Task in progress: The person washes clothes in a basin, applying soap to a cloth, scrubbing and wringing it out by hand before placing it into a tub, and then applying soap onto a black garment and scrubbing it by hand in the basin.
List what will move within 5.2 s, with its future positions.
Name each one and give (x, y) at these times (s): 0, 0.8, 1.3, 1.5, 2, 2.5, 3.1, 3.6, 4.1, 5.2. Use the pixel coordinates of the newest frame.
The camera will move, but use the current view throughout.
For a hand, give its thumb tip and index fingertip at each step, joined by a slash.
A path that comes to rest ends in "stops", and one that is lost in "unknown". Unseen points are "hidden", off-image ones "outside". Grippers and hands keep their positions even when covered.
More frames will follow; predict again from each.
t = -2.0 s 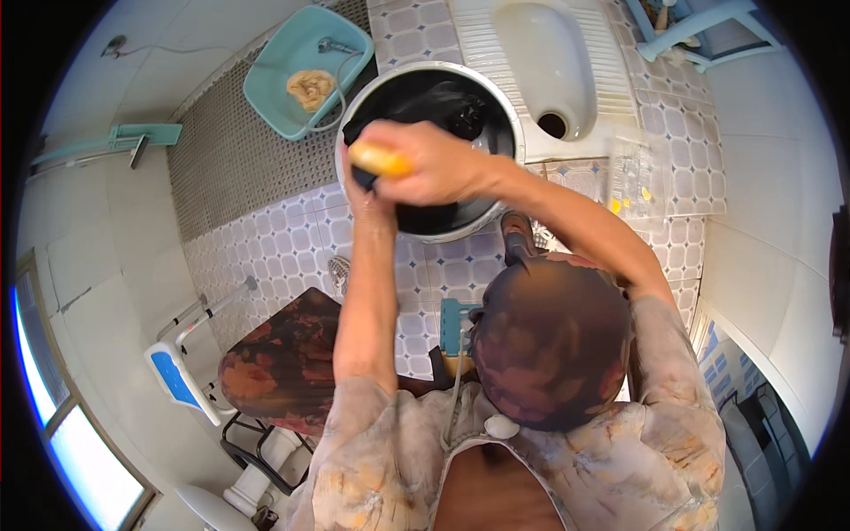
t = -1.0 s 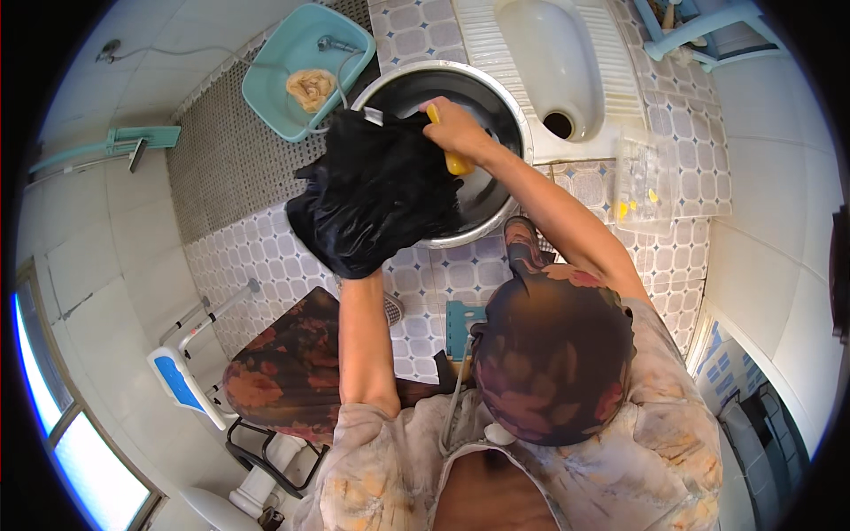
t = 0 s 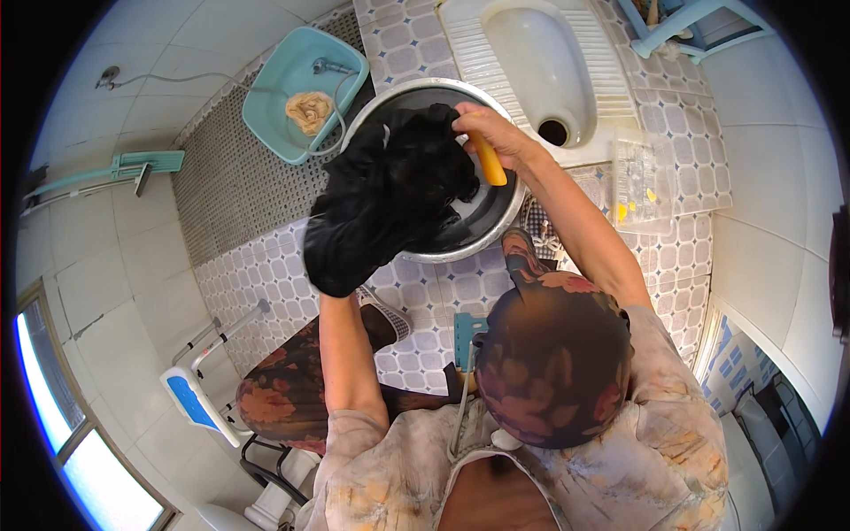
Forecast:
black garment: (385, 192) (422, 158) (433, 157) (419, 193) (400, 166) (429, 159) (415, 170) (435, 159) (421, 187) (426, 182)
long yellow soap bar: (487, 158) (405, 193) (448, 197) (456, 188) (476, 164) (502, 158) (489, 124) (371, 194) hidden (455, 128)
right hand: (452, 126)/(457, 120) (354, 257)/(339, 243) (379, 203)/(374, 176) (406, 164)/(404, 141) (450, 166)/(429, 136) (475, 144)/(462, 132) (458, 99)/(461, 88) (373, 203)/(366, 190) (425, 162)/(411, 142) (465, 141)/(451, 121)

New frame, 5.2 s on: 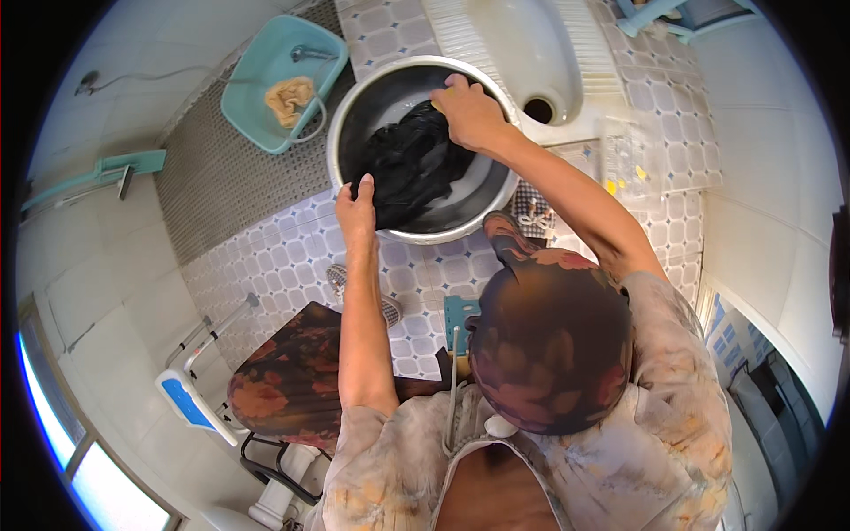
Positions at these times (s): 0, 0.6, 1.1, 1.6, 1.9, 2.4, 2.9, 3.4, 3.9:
black garment: (412, 162) (431, 146) (400, 148) (439, 161) (439, 169) (432, 150) (426, 183) (336, 99) (418, 157)
long yellow soap bar: (440, 105) (611, 169) (626, 166) stops
left hand: (359, 178)/(353, 182) (397, 175)/(381, 162) (335, 157)/(337, 138) (399, 129)/(408, 125) (389, 143)/(399, 149) (378, 138)/(386, 143) (371, 151)/(386, 144) (175, 113)/(190, 121) (399, 175)/(385, 164)
right hand: (450, 118)/(436, 99) (614, 149)/(623, 127) (426, 125)/(417, 102) (395, 136)/(408, 136) (389, 145)/(400, 147) (357, 214)/(368, 200) (380, 151)/(388, 151) outside/(335, 23) (422, 143)/(422, 103)

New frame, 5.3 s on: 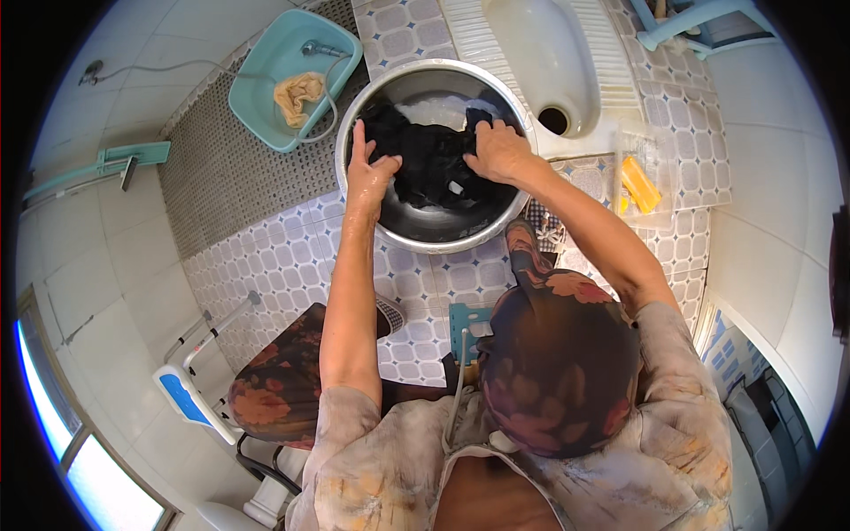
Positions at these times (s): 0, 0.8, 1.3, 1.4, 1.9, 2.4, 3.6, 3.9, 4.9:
black garment: (425, 159) (438, 171) (445, 183) (452, 197) (447, 184) (435, 157) (455, 164) (451, 162) (461, 160)
long yellow soap bar: (639, 183) (639, 183) (639, 183) (639, 183) (639, 183) (639, 183) (639, 183) (637, 177) (427, 160)
left hand: (401, 157)/(365, 134) (403, 165)/(401, 170) (406, 162)/(419, 156) (403, 149)/(426, 145) (397, 160)/(418, 156) (422, 181)/(425, 195) (420, 180)/(397, 183) (421, 157)/(423, 164) (457, 208)/(452, 197)
right hand: (466, 149)/(484, 128) (441, 139)/(439, 101) (370, 216)/(386, 207) (380, 166)/(395, 168) (405, 126)/(419, 134) (459, 113)/(482, 115) (562, 121)/(553, 108) (640, 189)/(644, 163) (432, 181)/(413, 163)

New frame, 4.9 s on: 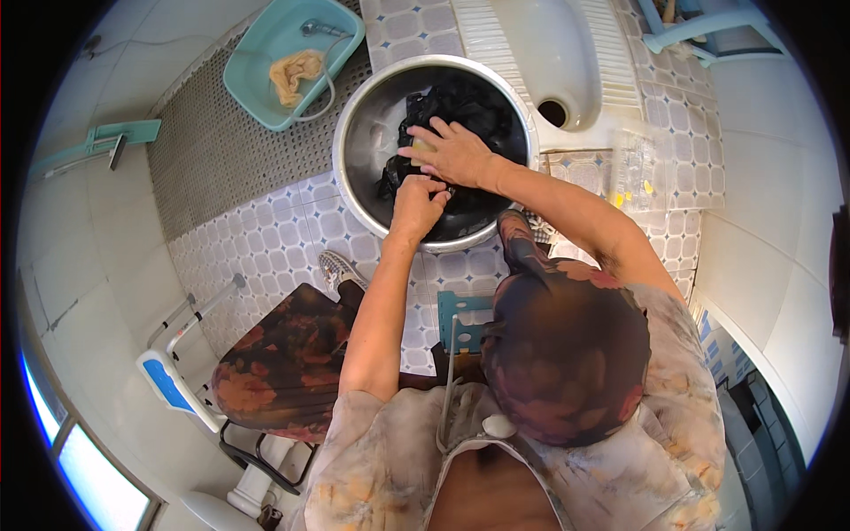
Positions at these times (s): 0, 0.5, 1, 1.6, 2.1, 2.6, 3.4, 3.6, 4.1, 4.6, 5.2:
black garment: (454, 149) (442, 171) (428, 163) (433, 202) (442, 170) (426, 194) (429, 188) (432, 180) (438, 175) (441, 162) (455, 170)
long yellow soap bar: (422, 145) (474, 140) (511, 113) (462, 183) (467, 155) (470, 138) (525, 154) (546, 161) (640, 179) stops
left hand: (447, 196)/(443, 186) (436, 203)/(434, 191) (370, 186)/(369, 177) (359, 144)/(384, 135) (381, 137)/(398, 117) (408, 154)/(425, 133) (389, 144)/(430, 127) (382, 159)/(420, 138) (387, 164)/(413, 134) (408, 156)/(402, 136) (417, 129)/(433, 127)
right hand: (424, 168)/(406, 149) (430, 143)/(407, 122) (464, 115)/(457, 102) (411, 189)/(398, 182) (398, 114)/(391, 96) (383, 149)/(382, 140) (385, 137)/(391, 130) (529, 99)/(520, 85) (585, 122)/(596, 99) (432, 92)/(440, 81) (401, 135)/(408, 135)

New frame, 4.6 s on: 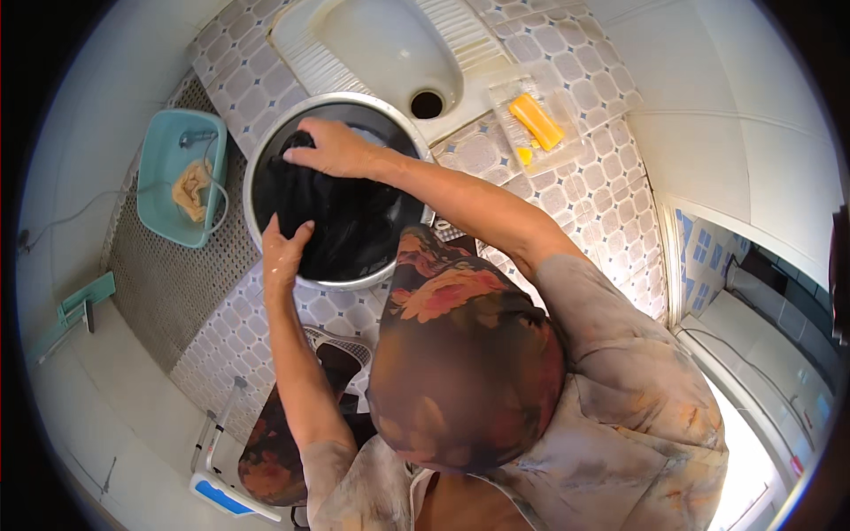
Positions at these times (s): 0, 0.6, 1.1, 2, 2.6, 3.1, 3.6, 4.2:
black garment: (339, 206) (361, 203) (339, 191) (354, 217) (323, 219) (365, 194) (333, 214) (330, 167)
left hand: (308, 215)/(299, 198) (312, 183)/(327, 172) (278, 189)/(296, 175) (303, 195)/(320, 184) (263, 216)/(275, 204) (315, 199)/(315, 194) (245, 190)/(265, 188) (305, 212)/(294, 199)
right hand: (297, 151)/(304, 134) (298, 197)/(306, 193) (310, 153)/(320, 149) (293, 176)/(307, 176) (310, 201)/(291, 197) (303, 231)/(308, 221) (302, 223)/(309, 190) (328, 88)/(332, 77)

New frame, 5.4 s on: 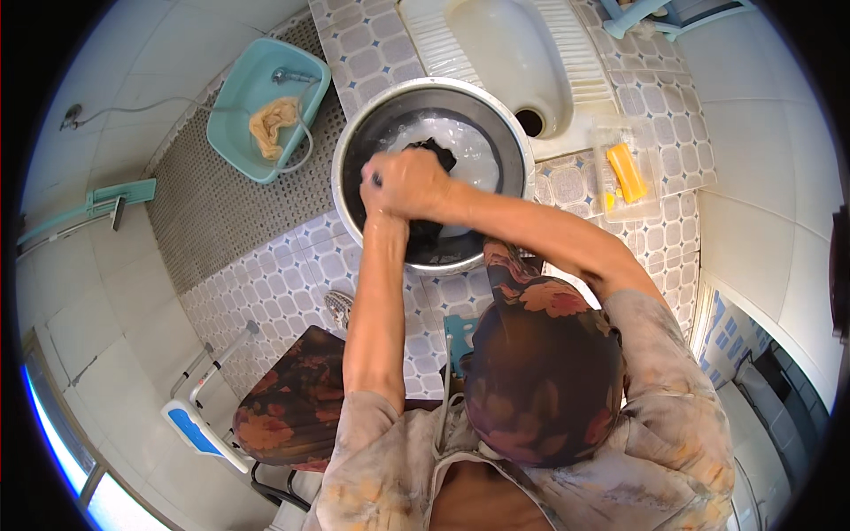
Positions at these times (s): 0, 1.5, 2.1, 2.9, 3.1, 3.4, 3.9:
black garment: (425, 186) (446, 201) (455, 209) (443, 184) (451, 200) (444, 184) (398, 170)
left hand: (387, 156)/(407, 154) (402, 174)/(396, 181) (382, 162)/(405, 158) (380, 174)/(390, 177) (393, 163)/(407, 160) (374, 176)/(382, 167) (268, 182)/(302, 177)
right hand: (379, 178)/(384, 174) (421, 167)/(408, 142) (388, 164)/(401, 164) (363, 227)/(369, 215) (388, 157)/(400, 163) (370, 193)/(382, 190) (409, 94)/(403, 84)

